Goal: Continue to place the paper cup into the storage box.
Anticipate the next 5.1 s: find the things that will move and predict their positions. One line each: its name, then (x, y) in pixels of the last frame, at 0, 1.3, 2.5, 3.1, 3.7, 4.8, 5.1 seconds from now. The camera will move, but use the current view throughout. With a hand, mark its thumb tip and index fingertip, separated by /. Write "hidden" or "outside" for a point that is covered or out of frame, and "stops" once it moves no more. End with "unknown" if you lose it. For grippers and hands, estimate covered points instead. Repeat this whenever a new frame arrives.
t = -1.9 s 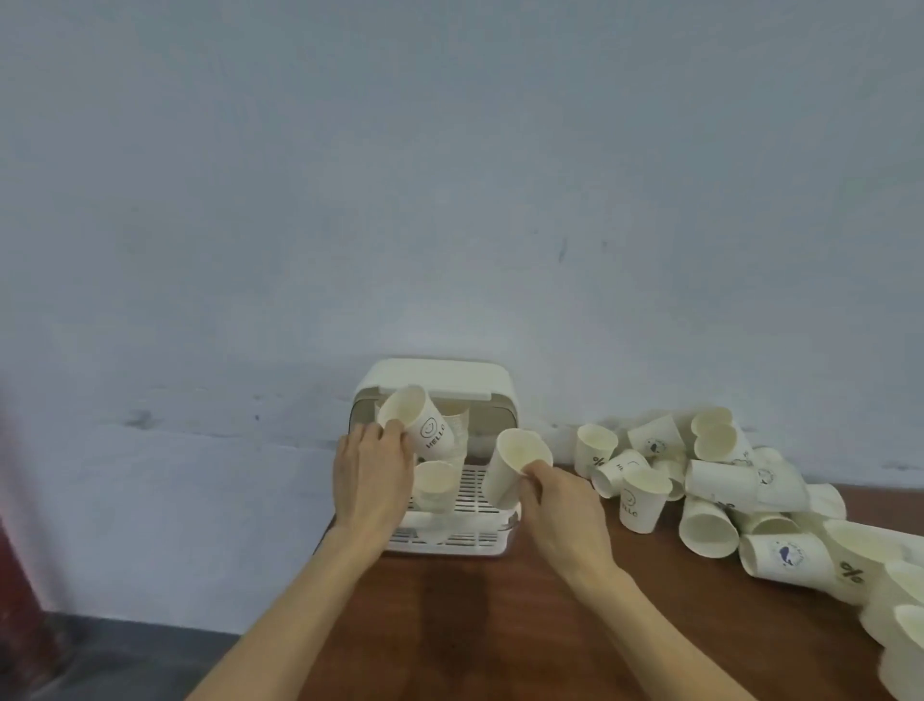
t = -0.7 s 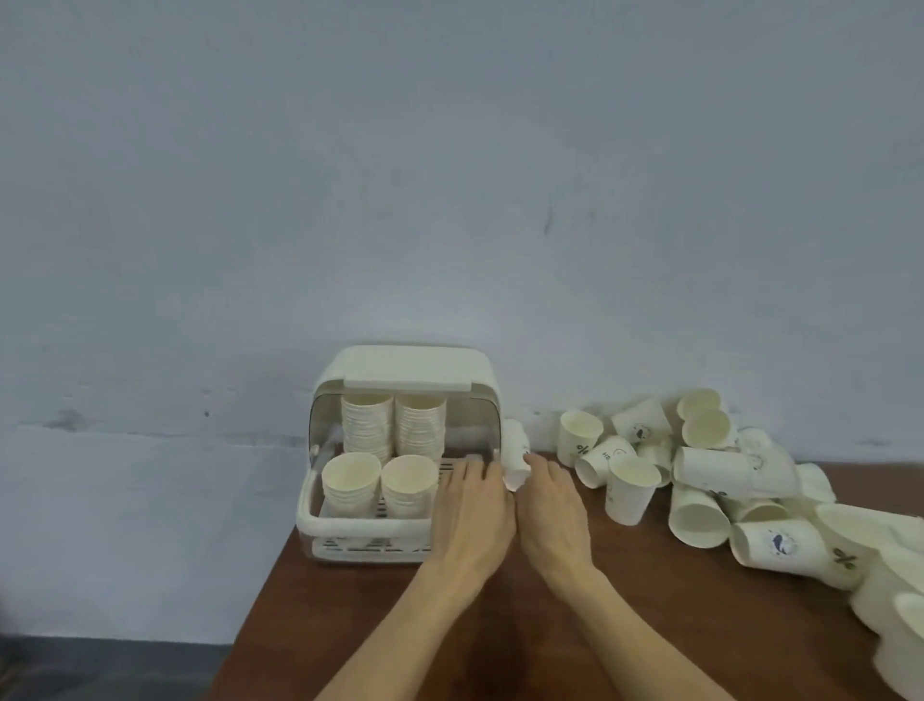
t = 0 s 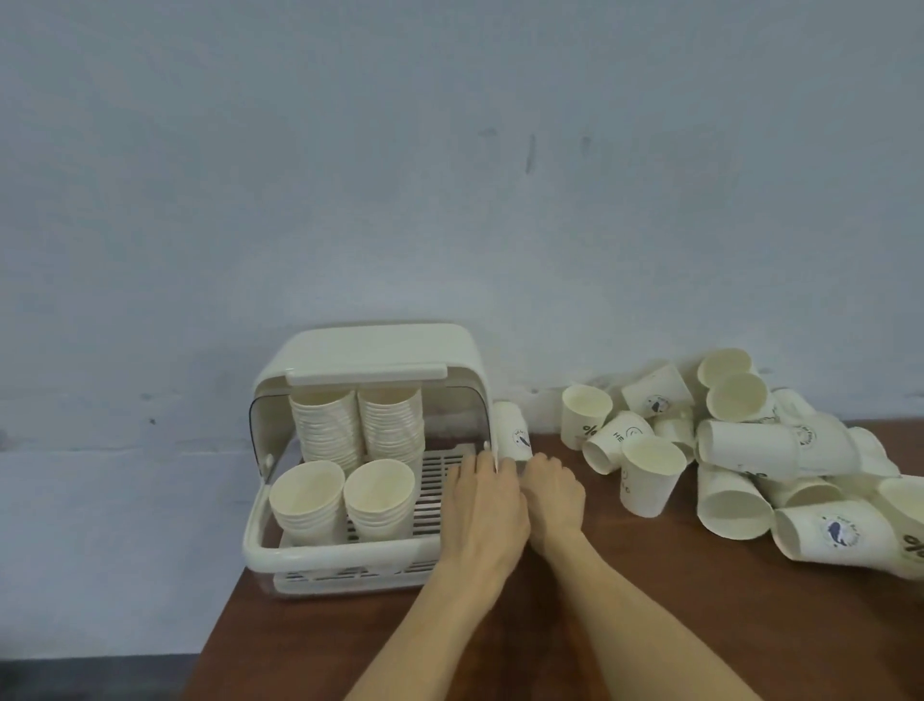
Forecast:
white paper cup with dark logo: (510, 431) (566, 475) (277, 422) (298, 479) (305, 493) stops
white paper cup: hidden (659, 550) (383, 478) (379, 487) stops
white paper cup with HELLO smiley: (650, 474) (650, 474) (650, 474) (650, 474) (650, 474) (584, 487) (478, 451)
white paper cup: (732, 502) (732, 502) (732, 502) (732, 502) (732, 502) (694, 517) (583, 448)
left hand: (508, 484)/(507, 470) (547, 486)/(551, 450) (254, 480)/(263, 468) (320, 524)/(328, 503) (620, 500)/(632, 457) (588, 489)/(586, 483) (469, 472)/(470, 467)
right hand: (531, 471)/(534, 469) (651, 506)/(631, 481) (389, 488)/(394, 499) (460, 533)/(429, 479) (712, 517)/(689, 483) (695, 550)/(686, 554) (595, 497)/(589, 501)

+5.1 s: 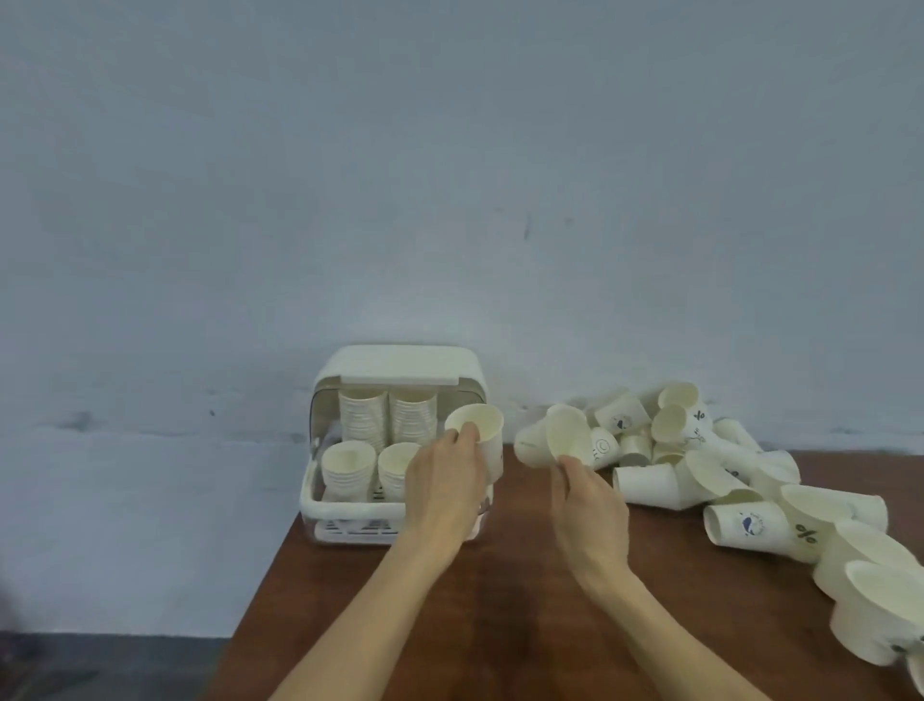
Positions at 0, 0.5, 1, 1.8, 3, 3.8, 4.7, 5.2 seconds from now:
white paper cup with HELLO smiley: (478, 437) (337, 422) (343, 417) (346, 450) (338, 462) hidden hidden hidden
white paper cup: (553, 438) (411, 442) (406, 462) (404, 457) (404, 457) (404, 457) hidden hidden
white paper cup with percent sign: (563, 428) (563, 428) (563, 428) (563, 428) (558, 421) (377, 398) (344, 449) (348, 453)
white paper cup with HELLO smiley: (601, 448) (601, 448) (601, 448) (601, 448) (582, 455) (468, 422) (407, 449) (403, 454)
left hand: (472, 443)/(473, 441) (328, 444)/(328, 438) (326, 430)/(337, 426) (366, 461)/(370, 443) (551, 431)/(556, 428) (369, 431)/(369, 432) (369, 463)/(374, 440) (524, 469)/(526, 449)
right hand: (558, 468)/(555, 473) (429, 460)/(424, 466) (430, 486)/(424, 474) (485, 495)/(472, 466) (600, 466)/(592, 472) (484, 443)/(481, 441) (438, 475)/(423, 468) (579, 489)/(572, 446)

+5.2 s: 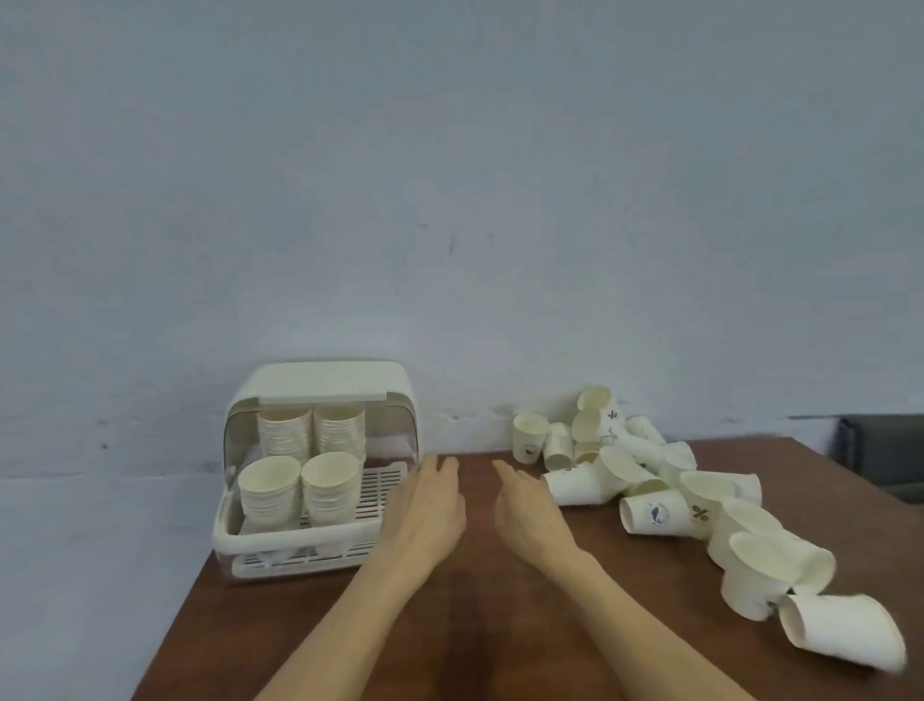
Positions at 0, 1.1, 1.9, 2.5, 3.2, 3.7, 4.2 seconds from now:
white paper cup with percent sign: (573, 486) (553, 479) (509, 454) (260, 424) (259, 455) (259, 474) (270, 482)
white paper cup with blue logo: (657, 513) (651, 511) (558, 490) (357, 435) (322, 458) (323, 471) (331, 476)
left hand: (452, 479)/(454, 459) (576, 505)/(582, 488) (513, 464)/(517, 448) (235, 451)/(251, 418) (241, 464)/(254, 453) (277, 495)/(287, 466) (515, 532)/(520, 498)
right hand: (506, 494)/(498, 452) (662, 505)/(680, 504) (576, 500)/(569, 500) (372, 450)/(369, 453) (347, 466)/(340, 470) (345, 505)/(334, 462) (553, 550)/(549, 501)

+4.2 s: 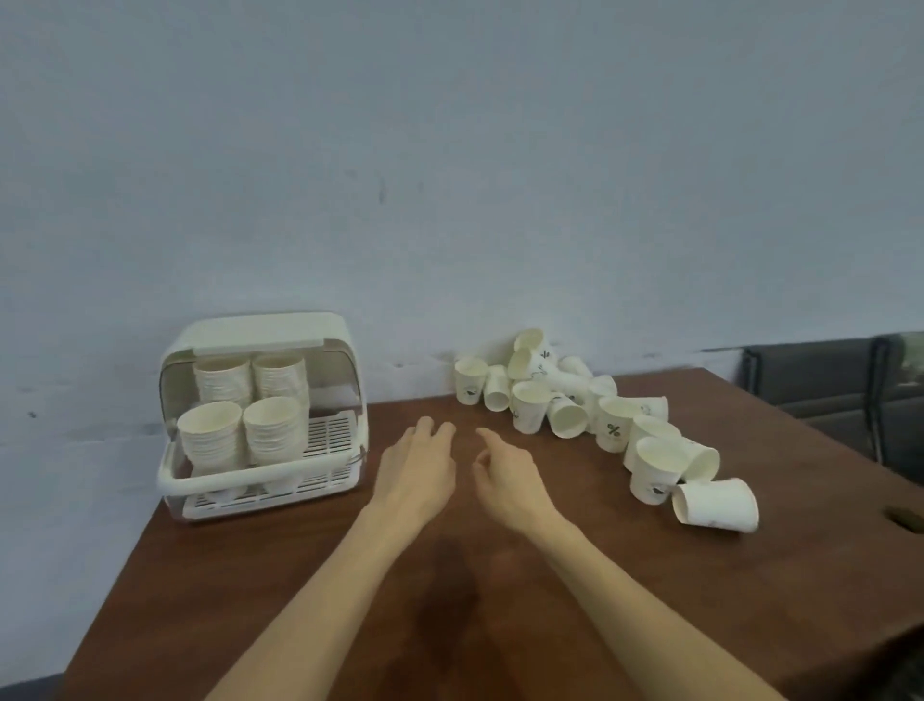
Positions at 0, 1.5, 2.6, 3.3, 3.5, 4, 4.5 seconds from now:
white paper cup with blue logo: (657, 470) (525, 455) (204, 383) (213, 422) stops
white paper cup: (716, 504) (579, 470) (274, 387) (282, 412) stops
left hand: (446, 448)/(451, 420) (533, 463)/(524, 444) (188, 412)/(182, 415) (252, 461)/(251, 422) (362, 446)/(348, 407) (564, 458)/(555, 407) (644, 467)/(655, 436)
right hand: (480, 460)/(478, 422) (599, 492)/(589, 481) (297, 408)/(287, 406) (352, 447)/(342, 394) (418, 443)/(415, 413) (604, 451)/(603, 411) (694, 488)/(698, 473)

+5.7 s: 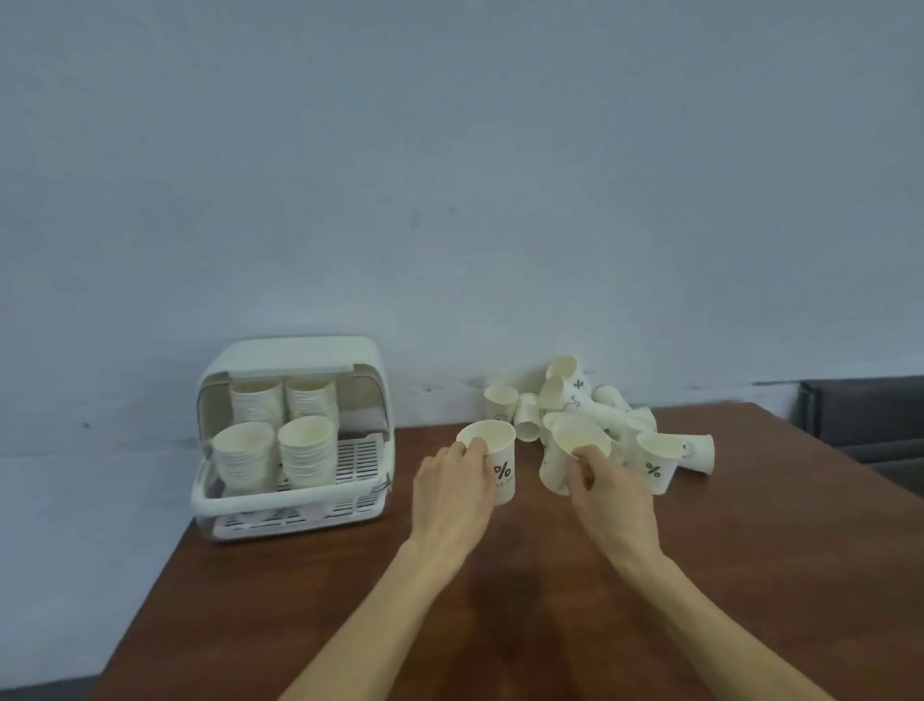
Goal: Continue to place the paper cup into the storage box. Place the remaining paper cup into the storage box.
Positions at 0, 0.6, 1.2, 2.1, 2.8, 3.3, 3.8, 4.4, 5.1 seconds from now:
white paper cup with percent sign: (491, 460) (252, 395) (241, 396) (250, 440) (250, 440) (250, 440) (250, 440) hidden hidden
white paper cup: (573, 452) (308, 388) (308, 432) (306, 433) (306, 433) (306, 433) (306, 433) hidden hidden
white paper cup: (562, 438) (562, 438) (562, 438) (562, 438) (563, 433) (530, 417) (453, 419) (275, 381) (233, 401)
white paper cup: (600, 449) (600, 449) (600, 449) (600, 449) (599, 446) (598, 447) (515, 423) (334, 373) (298, 426)
left hand: (487, 447)/(483, 450) (230, 396)/(228, 405) (214, 422)/(217, 420) (417, 437)/(418, 408) (552, 448)/(560, 428) (520, 427)/(528, 421) (447, 425)/(449, 428) (267, 389)/(265, 401) (206, 411)/(214, 410)
right hand: (576, 461)/(572, 458) (315, 394)/(316, 402) (332, 445)/(328, 441) (489, 445)/(483, 419) (593, 472)/(598, 467) (589, 461)/(590, 468) (523, 440)/(518, 454) (336, 398)/(337, 410) (326, 438)/(313, 433)

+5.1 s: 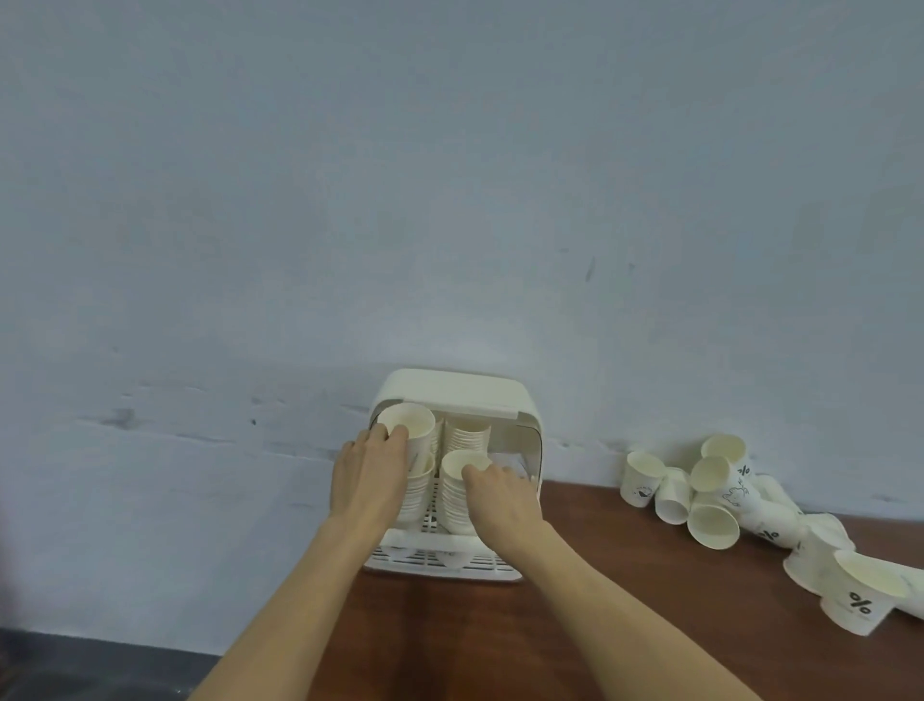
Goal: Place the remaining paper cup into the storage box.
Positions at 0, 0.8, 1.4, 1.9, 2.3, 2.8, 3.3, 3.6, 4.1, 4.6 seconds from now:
white paper cup: (407, 432) (402, 466) (402, 466) (402, 466) (402, 466) (402, 466) hidden hidden hidden hidden
white paper cup with blue logo: (641, 478) (641, 478) (641, 478) (642, 474) (635, 468) (503, 435) (410, 439) (408, 459) stops
white paper cup with printed drawing: (720, 480) (720, 480) (720, 480) (722, 480) (706, 480) (615, 492) (563, 479) (561, 477) (555, 473) (550, 435)
stack of white paper cups: (459, 499) (459, 499) (459, 499) (459, 499) (459, 499) (459, 499) (459, 499) (459, 499) (503, 492) (484, 483)
left hand: (393, 441)/(396, 441) (523, 510)/(530, 483) (652, 495)/(651, 475) (634, 487)/(640, 479) (636, 480)/(635, 473) (509, 448)/(503, 444) (402, 462)/(406, 452) (443, 478)/(447, 464) (523, 519)/(487, 506) (498, 533)/(462, 464)
right hand: (494, 489)/(478, 480) (620, 535)/(620, 490) (734, 503)/(718, 469) (749, 511)/(734, 498) (741, 551)/(729, 525) (619, 536)/(636, 540) (581, 550)/(585, 533) (579, 540)/(582, 526) (573, 532)/(575, 517) (550, 465)/(551, 465)

